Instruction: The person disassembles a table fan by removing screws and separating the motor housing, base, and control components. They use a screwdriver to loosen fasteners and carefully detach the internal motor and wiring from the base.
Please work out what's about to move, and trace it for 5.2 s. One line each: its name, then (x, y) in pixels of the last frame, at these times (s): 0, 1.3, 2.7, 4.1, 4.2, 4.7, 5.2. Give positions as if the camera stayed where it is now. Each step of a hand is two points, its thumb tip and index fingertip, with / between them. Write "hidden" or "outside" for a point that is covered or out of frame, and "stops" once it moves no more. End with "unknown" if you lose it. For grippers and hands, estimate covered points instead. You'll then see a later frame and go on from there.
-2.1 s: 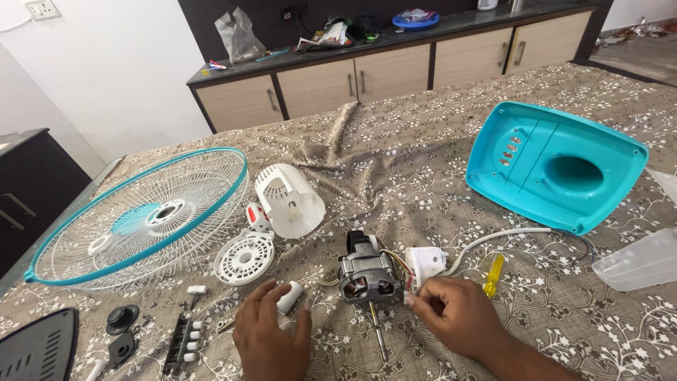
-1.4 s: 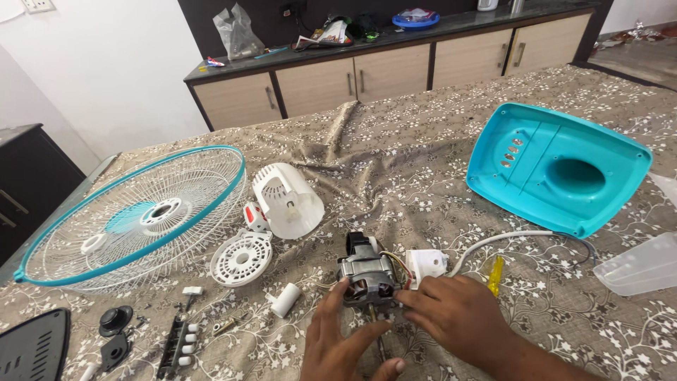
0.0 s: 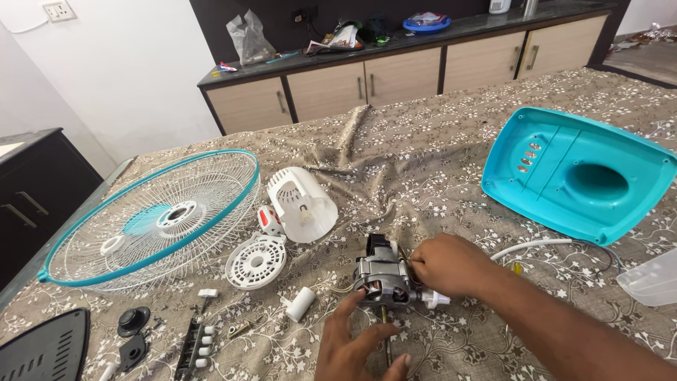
metal fan motor with white bracket: (383, 278) (383, 281) (378, 281) (379, 270) (379, 267) (377, 264) (380, 257)
yellow-handled screwdriver: (517, 270) (526, 288) (522, 279) stops
left hand: (405, 360)/(392, 337) (374, 334)/(361, 307) (383, 331)/(345, 292) (383, 281)/(357, 251) (387, 284)/(358, 242) (378, 280)/(356, 233) (364, 283)/(363, 245)
right hand: (416, 269)/(425, 277) (527, 318)/(501, 297) (424, 311)/(418, 243) (418, 285)/(419, 235) (418, 283)/(425, 235) (414, 279)/(425, 234) (424, 280)/(426, 227)

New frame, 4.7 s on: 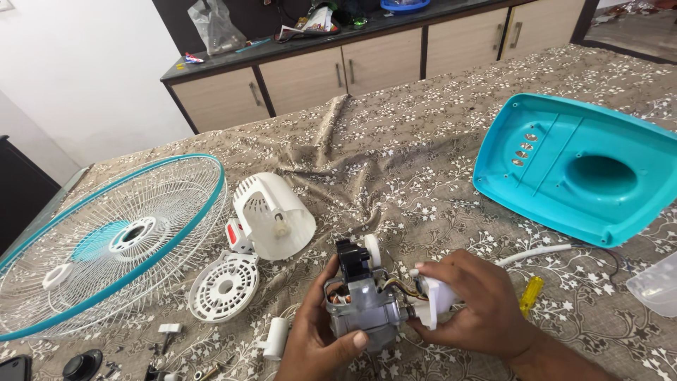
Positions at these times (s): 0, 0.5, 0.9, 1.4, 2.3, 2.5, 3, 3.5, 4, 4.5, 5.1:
metal fan motor with white bracket: (363, 304) (367, 289) (370, 284) (369, 287) (369, 308) (367, 315) (372, 320) (378, 333) (366, 309) (358, 299) (363, 313)
left hand: (365, 331)/(337, 259) (348, 327)/(347, 270) (337, 318)/(348, 273) (318, 293)/(326, 273) (370, 322)/(315, 261) outside/(339, 265) (371, 372)/(360, 292) (386, 374)/(360, 313) (319, 280)/(359, 313) (346, 294)/(353, 301) outside/(340, 267)
right hand: (409, 318)/(420, 266) (420, 315)/(420, 251) (420, 313)/(423, 250) (412, 327)/(407, 245) (412, 306)/(424, 245) (409, 296)/(424, 257) (414, 319)/(402, 251) (447, 308)/(432, 275) (420, 272)/(422, 275) (413, 276)/(418, 274) (410, 312)/(418, 275)

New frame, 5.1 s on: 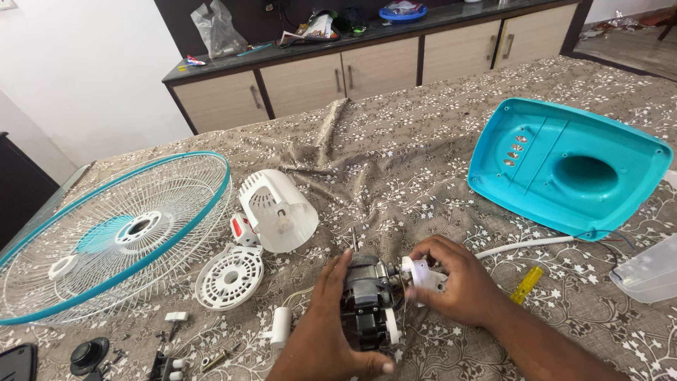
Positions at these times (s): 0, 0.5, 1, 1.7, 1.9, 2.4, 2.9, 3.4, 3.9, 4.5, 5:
metal fan motor with white bracket: (365, 294) (363, 287) (363, 289) (367, 292) (365, 289) (359, 285) (357, 285) (359, 281) (366, 287) stops
yellow-handled screwdriver: (525, 289) (525, 289) (525, 289) (516, 291) (445, 326) (417, 324) (413, 323) (414, 320) (419, 311) (418, 285) (425, 288)
left hand: (393, 364)/(344, 252) (388, 339)/(343, 247) (393, 341)/(338, 251) (401, 352)/(338, 253) (390, 335)/(333, 252) (349, 291)/(331, 252) (358, 292)/(333, 252) (382, 310)/(332, 251) (400, 344)/(331, 247) (403, 327)/(335, 256) (401, 330)/(337, 258)
right hand: (408, 294)/(416, 261) (413, 298)/(406, 246) (418, 315)/(410, 248) (508, 294)/(509, 284) (448, 313)/(432, 313) (423, 315)/(401, 321) (413, 314)/(401, 327) (418, 308)/(412, 313) (424, 300)/(421, 308) (420, 282)/(429, 290) (419, 293)/(429, 285)

